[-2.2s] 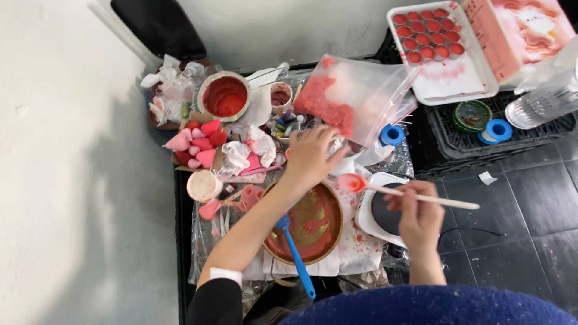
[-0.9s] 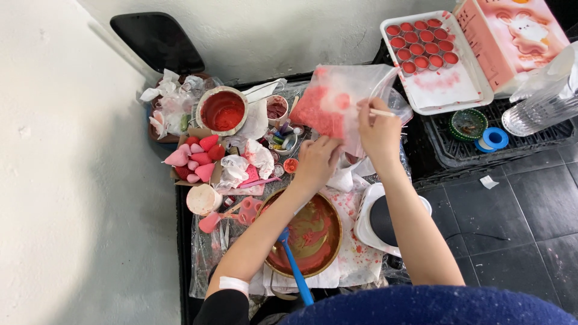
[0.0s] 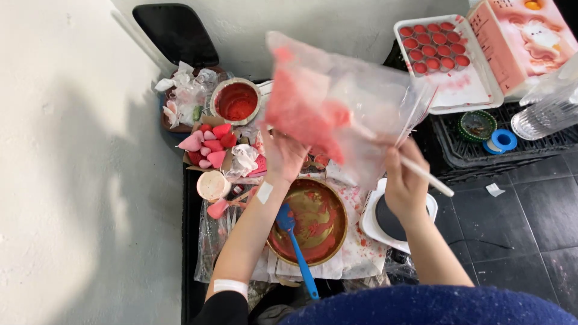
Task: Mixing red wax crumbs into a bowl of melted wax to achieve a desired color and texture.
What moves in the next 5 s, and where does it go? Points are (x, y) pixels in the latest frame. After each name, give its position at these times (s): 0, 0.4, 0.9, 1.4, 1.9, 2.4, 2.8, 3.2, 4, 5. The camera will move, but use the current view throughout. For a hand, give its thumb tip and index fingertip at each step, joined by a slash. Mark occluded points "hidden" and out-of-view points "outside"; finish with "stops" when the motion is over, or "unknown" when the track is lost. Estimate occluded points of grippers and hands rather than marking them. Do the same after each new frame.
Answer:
clear zip bag of red wax crumbs: (339, 104) (293, 150) (290, 179) (279, 184) (239, 187) (228, 185) (251, 185) (272, 182) (281, 186) (224, 184)
long white spoon with red-stained tip: (388, 150) (363, 203) (332, 210) (315, 211) (336, 213) (357, 223) (341, 218) (315, 209) (299, 209) (366, 215)
left hand: (259, 122)/(290, 109) (216, 160)/(245, 137) (223, 201)/(241, 175) (202, 208)/(219, 180) (164, 217)/(183, 183) (151, 221)/(167, 182) (172, 210)/(192, 173) (208, 205)/(227, 179) (220, 205)/(239, 179) (160, 217)/(173, 182)
right hand: (392, 152)/(380, 145) (379, 202)/(358, 195) (349, 213)/(350, 212) (336, 215)/(337, 216) (358, 214)/(359, 215) (375, 233)/(374, 231) (359, 223)/(362, 220) (337, 207)/(337, 209) (316, 209)/(314, 214) (385, 226)/(386, 225)

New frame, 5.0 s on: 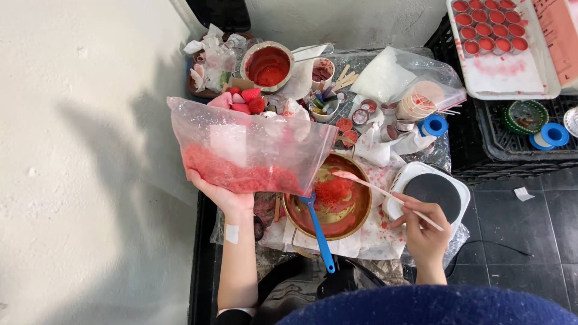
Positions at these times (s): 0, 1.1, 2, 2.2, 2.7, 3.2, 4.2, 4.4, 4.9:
clear zip bag of red wax crumbs: (248, 149) (304, 157) (248, 152) (243, 152) (264, 151) (297, 157) (255, 149) (246, 150) (266, 151)
long white spoon with red-stained tip: (388, 195) (321, 183) (388, 188) (388, 191) (350, 193) (320, 185) (385, 186) (391, 191) (351, 194)
left hand: (186, 173)/(199, 143) (237, 165)/(258, 144) (190, 169)/(206, 139) (185, 171)/(200, 141) (203, 166)/(222, 137) (234, 166)/(253, 143) (193, 166)/(211, 137) (188, 167)/(204, 140) (207, 163)/(225, 138)
right hand: (407, 207)/(408, 207) (341, 184)/(339, 187) (408, 199)/(408, 199) (408, 205)/(408, 203) (368, 203)/(367, 199) (336, 187)/(334, 188) (407, 197)/(403, 197) (412, 204)/(410, 202) (371, 206)/(369, 202)

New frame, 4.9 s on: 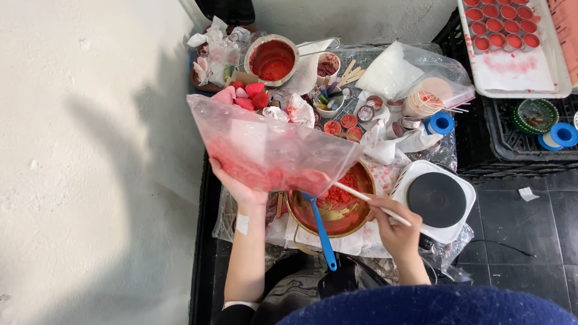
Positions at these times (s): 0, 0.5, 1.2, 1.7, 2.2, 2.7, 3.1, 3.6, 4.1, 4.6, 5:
clear zip bag of red wax crumbs: (269, 148) (286, 149) (295, 153) (261, 147) (265, 148) (288, 149) (308, 145) (288, 155) (277, 159) (264, 153) (273, 157)
long white spoon with red-stained tip: (355, 193) (333, 178) (331, 182) (384, 184) (366, 190) (337, 170) (367, 154) (347, 142) (385, 172) (384, 185) (334, 184)
left hand: (210, 160)/(229, 134) (226, 158)/(241, 136) (229, 154)/(244, 133) (203, 161)/(222, 135) (211, 162)/(228, 135) (233, 168)/(254, 146) (257, 180)/(251, 167) (257, 184)/(252, 170) (243, 184)/(238, 170) (230, 185)/(232, 175) (235, 184)/(237, 173)
right hand: (375, 206)/(372, 201) (354, 181)/(350, 180) (354, 184)/(349, 182) (407, 193)/(403, 191) (383, 201)/(380, 197) (358, 178)/(353, 179) (374, 158)/(384, 152) (361, 138)/(359, 142) (420, 172)/(404, 173) (413, 187)/(397, 187) (349, 183)/(350, 175)

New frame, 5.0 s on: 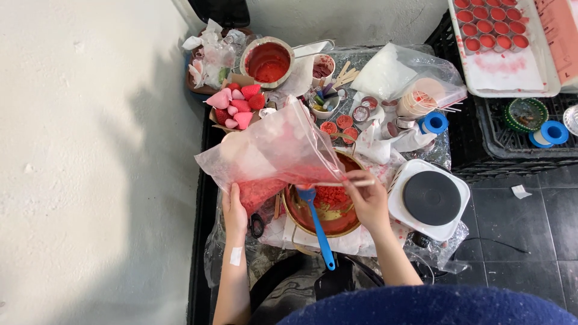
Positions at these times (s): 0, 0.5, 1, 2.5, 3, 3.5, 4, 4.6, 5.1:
clear zip bag of red wax crumbs: (271, 158) (278, 162) (275, 161) (275, 167) (260, 171) (249, 168) (260, 170) (267, 172) (256, 170)
long white spoon with red-stained tip: (332, 184) (332, 192) (386, 189) (350, 178) (369, 177) (392, 171) (363, 177) (328, 186) (356, 178)
left hand: (233, 185)/(234, 174) (250, 192)/(252, 185) (250, 188)/(235, 172) (248, 186)/(233, 167) (235, 191)/(220, 169) (224, 190)/(207, 171) (235, 190)/(221, 169) (243, 187)/(229, 170) (232, 190)/(216, 172)
right hand: (347, 183)/(348, 175) (339, 181)/(343, 165) (460, 186)/(432, 182) (388, 167)/(376, 178) (413, 172)/(399, 180) (434, 177)/(420, 177) (405, 179)/(387, 180) (362, 170)/(352, 183) (399, 169)/(385, 179)

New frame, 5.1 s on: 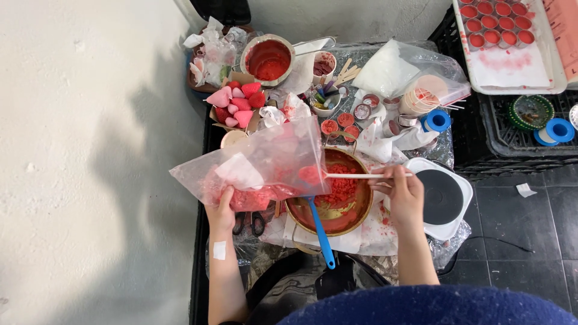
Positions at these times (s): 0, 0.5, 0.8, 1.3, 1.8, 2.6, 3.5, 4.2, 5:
clear zip bag of red wax crumbs: (256, 167) (254, 164) (242, 163) (211, 162) (241, 155) (271, 151) (279, 151) (367, 77) (412, 60)
long white spoon with red-stained tip: (357, 176) (390, 173) (378, 174) (292, 186) (275, 218) stops
left hand: (232, 187)/(216, 169) (226, 188)/(210, 167) (216, 189)/(205, 173) (192, 198)/(183, 183) (219, 188)/(214, 175) (261, 184)/(256, 173) (260, 185)/(256, 174) (302, 118)/(296, 105) (372, 55)/(356, 44)
right hand: (400, 167)/(386, 177) (438, 178)/(421, 181) (426, 174)/(407, 179) (309, 187)/(303, 186) (307, 182)/(304, 164) (340, 171)/(340, 171) (345, 170)/(350, 158) (455, 84)/(449, 79) (449, 79)/(468, 60)

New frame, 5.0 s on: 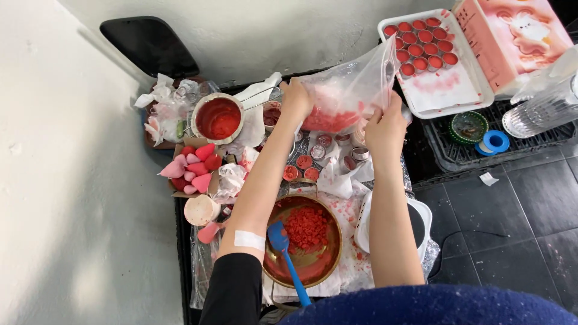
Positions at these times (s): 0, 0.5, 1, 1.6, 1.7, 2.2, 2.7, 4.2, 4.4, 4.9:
clear zip bag of red wax crumbs: (345, 92) (344, 94) (330, 96) stops
blue silicone spatula: (289, 264) (289, 264) (289, 264) (297, 237) (316, 229) (309, 214) (291, 196) (289, 213) (290, 209) (283, 216)
left hand: (312, 88)/(295, 80) (298, 93)/(294, 76) (283, 148)/(283, 144) (253, 251)/(238, 233) (255, 254)/(240, 234) (247, 237)/(241, 225) (245, 241)/(241, 230) stops
right hand: (379, 109)/(390, 89) (379, 107)/(395, 87) (294, 157)/(284, 149) (294, 256)/(284, 248) (307, 241)/(305, 239) (300, 226)/(305, 217) (278, 202)/(283, 201) (270, 224)/(271, 220) (272, 219)/(273, 216) (266, 229)/(264, 226)

